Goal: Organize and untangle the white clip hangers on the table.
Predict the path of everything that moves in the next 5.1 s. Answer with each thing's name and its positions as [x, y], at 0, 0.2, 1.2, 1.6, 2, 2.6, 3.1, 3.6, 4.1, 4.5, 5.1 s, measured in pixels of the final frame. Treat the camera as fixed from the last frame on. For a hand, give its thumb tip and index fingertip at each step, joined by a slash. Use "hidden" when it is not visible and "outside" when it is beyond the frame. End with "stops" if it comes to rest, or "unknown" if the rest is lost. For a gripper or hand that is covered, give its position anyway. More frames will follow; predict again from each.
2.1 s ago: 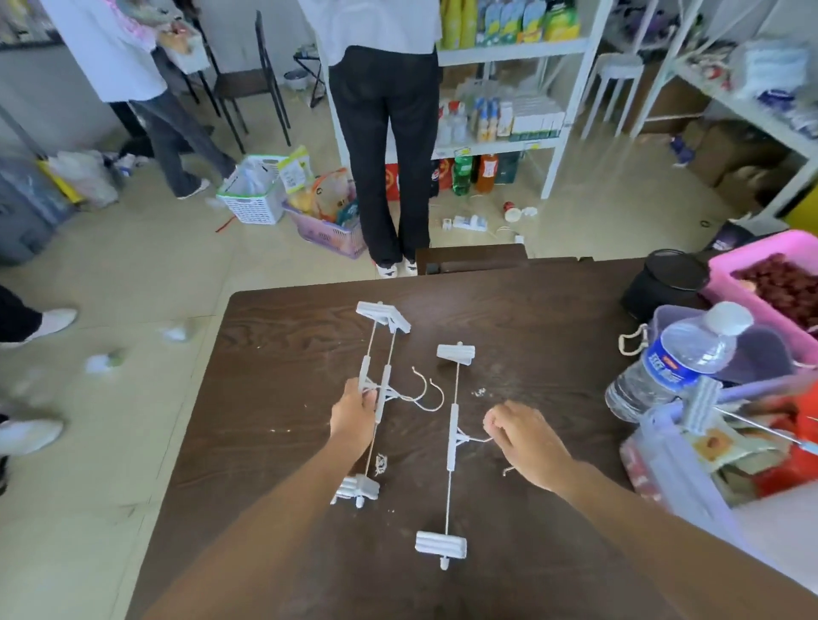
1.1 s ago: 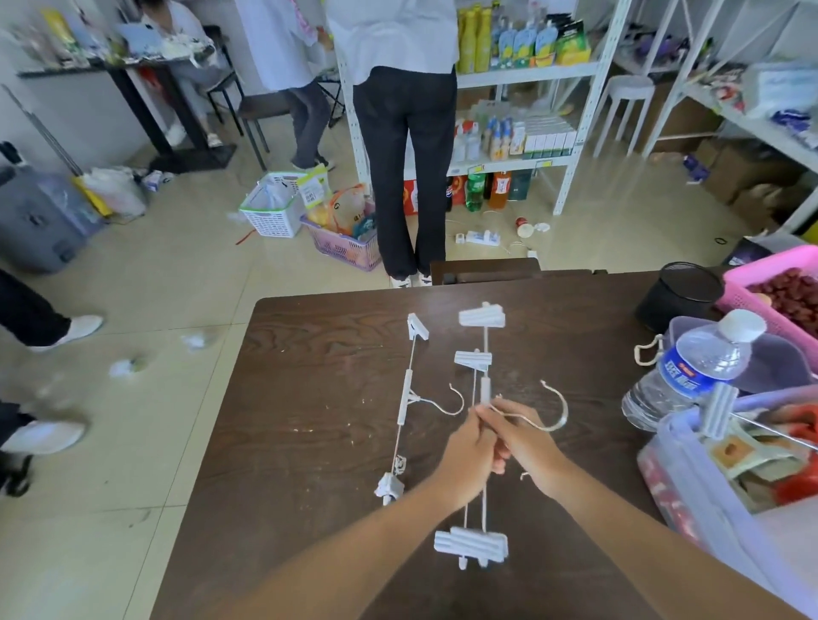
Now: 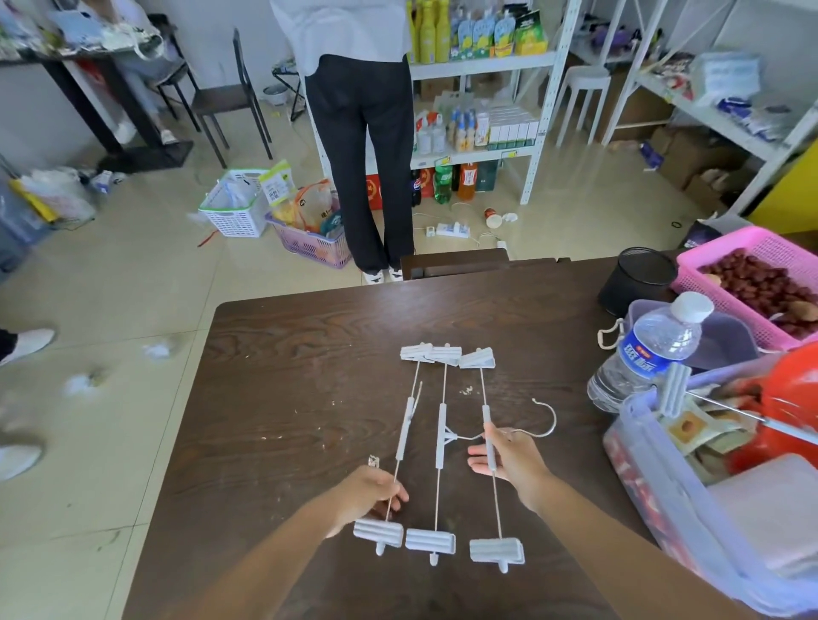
white clip hanger: [488, 438] [489, 433] [492, 434] [504, 431] [533, 416] [462, 439] [463, 444] [475, 450] [477, 447] stops
white clip hanger: [405, 428] [406, 432] [403, 426] [403, 426] [403, 426] [414, 446] [401, 450] [424, 452] [414, 440] [407, 433] [419, 448]
white clip hanger: [441, 436] [441, 436] [452, 430] [448, 431] [436, 432] [446, 461] [436, 459] [453, 468] [451, 453] [454, 456] [439, 448]
left hand: [395, 484]/[408, 505] [398, 468]/[383, 484] [459, 427]/[480, 431] [451, 427]/[467, 412] [462, 427]/[460, 431] [463, 421]/[462, 413] [439, 432]/[432, 415] [434, 421]/[447, 415] [387, 389]/[392, 404] [363, 365]/[378, 378] [374, 380]/[384, 391]
right hand: [482, 423]/[477, 437] [496, 447]/[484, 452] [535, 405]/[546, 408] [556, 399]/[545, 418] [559, 377]/[547, 399] [462, 399]/[455, 413] [454, 406]/[449, 417] [444, 416]/[450, 413] [456, 409]/[470, 404] [453, 411]/[458, 402] [452, 397]/[443, 411]

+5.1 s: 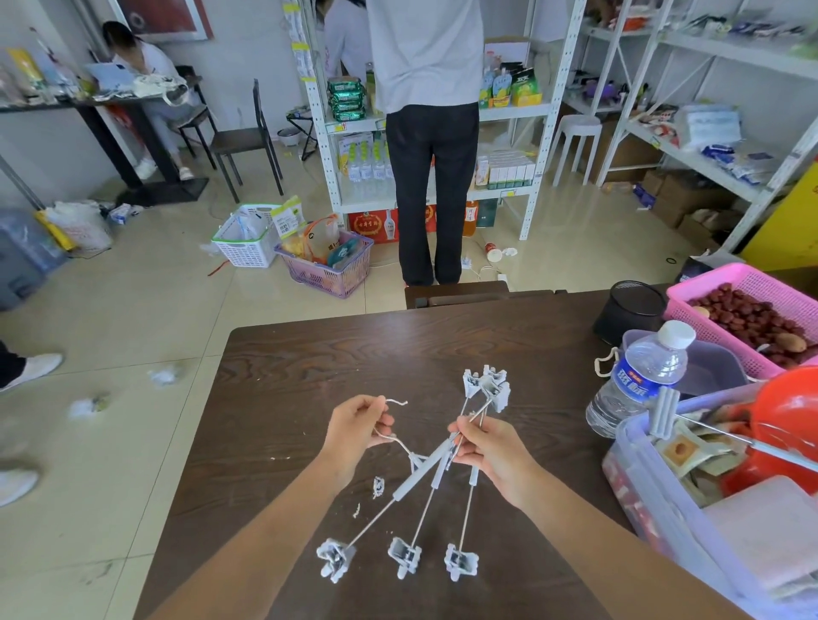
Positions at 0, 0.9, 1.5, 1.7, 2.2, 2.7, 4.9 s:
white clip hanger: [423, 469] [429, 466] [445, 475] [446, 478] [450, 488] [451, 488] hidden
left hand: [381, 400]/[391, 410] [399, 489]/[407, 513] [428, 503]/[422, 530] [430, 511]/[429, 531] [421, 466]/[432, 486] [419, 446]/[427, 417] unknown
right hand: [455, 417]/[447, 430] [468, 412]/[458, 432] [481, 425]/[468, 440] [480, 427]/[467, 441] [464, 422]/[458, 439] [461, 420]/[456, 435] unknown

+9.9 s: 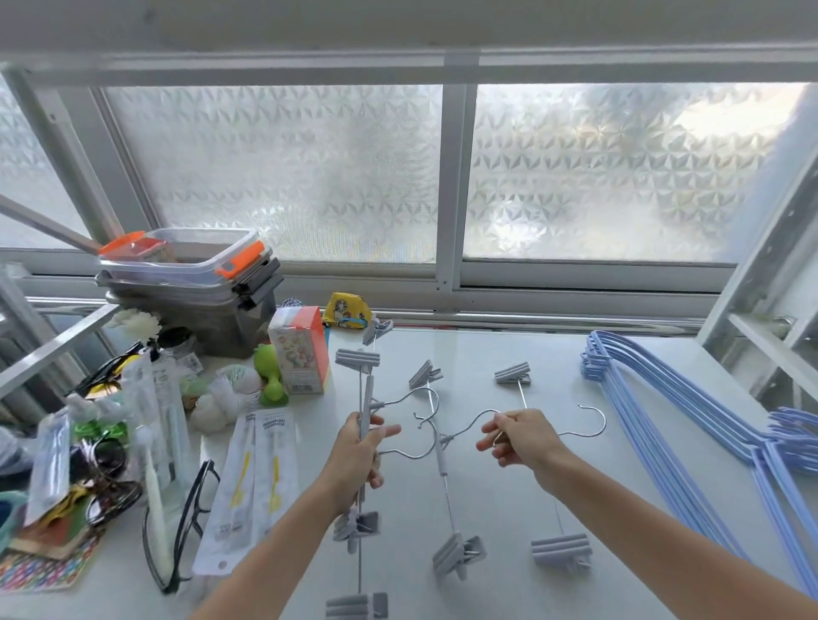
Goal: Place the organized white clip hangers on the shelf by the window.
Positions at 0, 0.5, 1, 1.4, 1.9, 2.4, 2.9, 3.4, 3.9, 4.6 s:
white clip hanger: [363, 432] [353, 437] [370, 441] [361, 453] [369, 464] [390, 452] [391, 464] [390, 456] [378, 472] [374, 455]
white clip hanger: [440, 446] [477, 437] [471, 446] stops
white clip hanger: [362, 467] [353, 469] [368, 473] [360, 483] [369, 499] [385, 485] [385, 491] [382, 501] [364, 509] [357, 500]
left hand: [384, 428]/[381, 428] [374, 435]/[369, 434] [389, 436]/[383, 441] [380, 447]/[373, 451] [391, 460]/[382, 465] [409, 449]/[404, 452] [394, 426]/[411, 453] [386, 445]/[403, 456] [385, 475]/[392, 473] [379, 452]/[392, 457]
right hand: [497, 415]/[484, 433] [542, 421]/[544, 450] [539, 434]/[552, 446] [496, 585]/[476, 568] [498, 595]/[470, 565] [500, 436]/[499, 444] [448, 456]/[448, 486] [440, 467]/[438, 493] [420, 476]/[418, 503] [428, 440]/[421, 471]

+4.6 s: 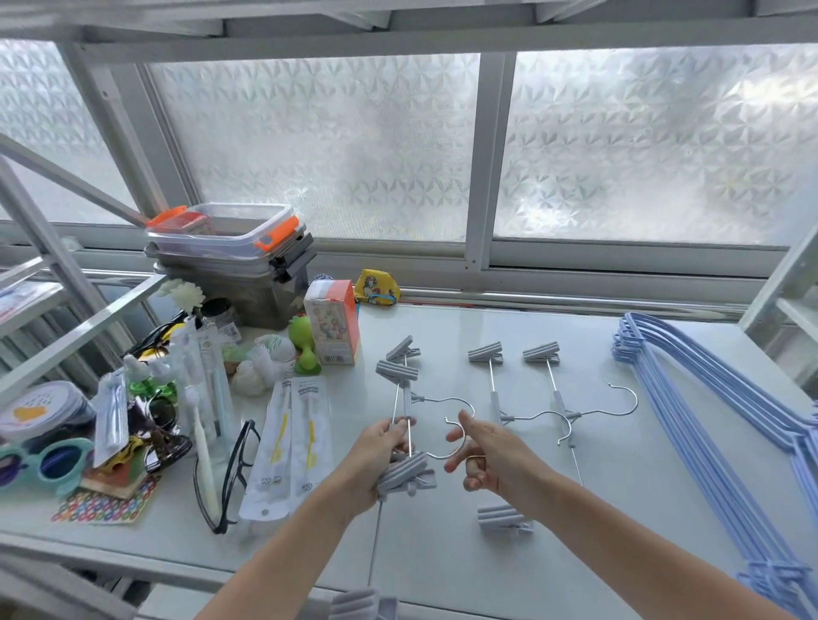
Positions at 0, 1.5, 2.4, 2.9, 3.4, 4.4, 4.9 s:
white clip hanger: [404, 422] [447, 400] [452, 412] [447, 414] [452, 419] stops
white clip hanger: [387, 463] [288, 443] [330, 464] [333, 460] [367, 436] [398, 416] [403, 415]
left hand: [409, 419]/[421, 425] [305, 419]/[317, 412] [352, 444]/[367, 434] [355, 439]/[371, 429] [379, 397]/[396, 400] [410, 444]/[389, 411] [400, 412]/[391, 385]
right hand: [457, 409]/[450, 438] [508, 379]/[511, 393] [494, 388]/[507, 407] [486, 390]/[508, 413] [449, 370]/[450, 413] [446, 374]/[435, 391] [449, 376]/[439, 391]

